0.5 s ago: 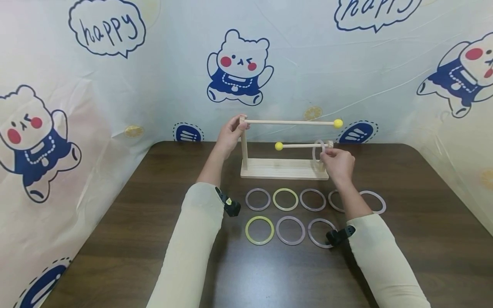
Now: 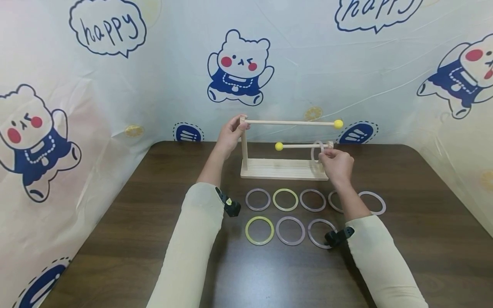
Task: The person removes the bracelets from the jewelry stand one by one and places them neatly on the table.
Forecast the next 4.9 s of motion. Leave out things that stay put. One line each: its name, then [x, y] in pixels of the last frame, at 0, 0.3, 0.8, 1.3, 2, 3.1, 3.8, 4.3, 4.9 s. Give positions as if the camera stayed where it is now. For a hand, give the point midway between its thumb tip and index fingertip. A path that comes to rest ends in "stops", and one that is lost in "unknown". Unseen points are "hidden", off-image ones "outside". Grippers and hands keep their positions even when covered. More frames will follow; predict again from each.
pale purple bangle bracelet: [317, 153] [317, 152] [314, 152] [311, 152] [304, 151] [294, 150] [290, 149] [288, 150] [284, 148]
right hand: [315, 152] [315, 151] [312, 151] [308, 151] [301, 150] [292, 150] [288, 149] stops

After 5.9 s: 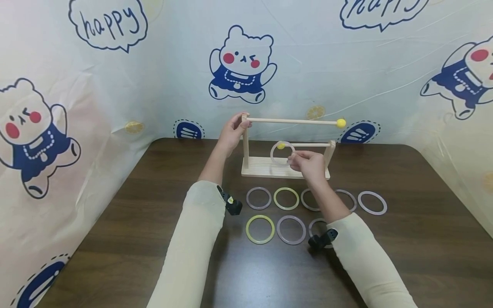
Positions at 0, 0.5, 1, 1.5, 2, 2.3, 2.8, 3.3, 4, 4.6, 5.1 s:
pale purple bangle bracelet: [283, 153] [285, 155] [288, 157] [298, 161] [305, 167] [309, 170] [313, 175] [314, 177] [322, 182] [330, 189] [337, 196]
right hand: [286, 154] [289, 156] [292, 158] [302, 163] [309, 168] [313, 170] [319, 175] [319, 176] [325, 180] [333, 186] [341, 193]

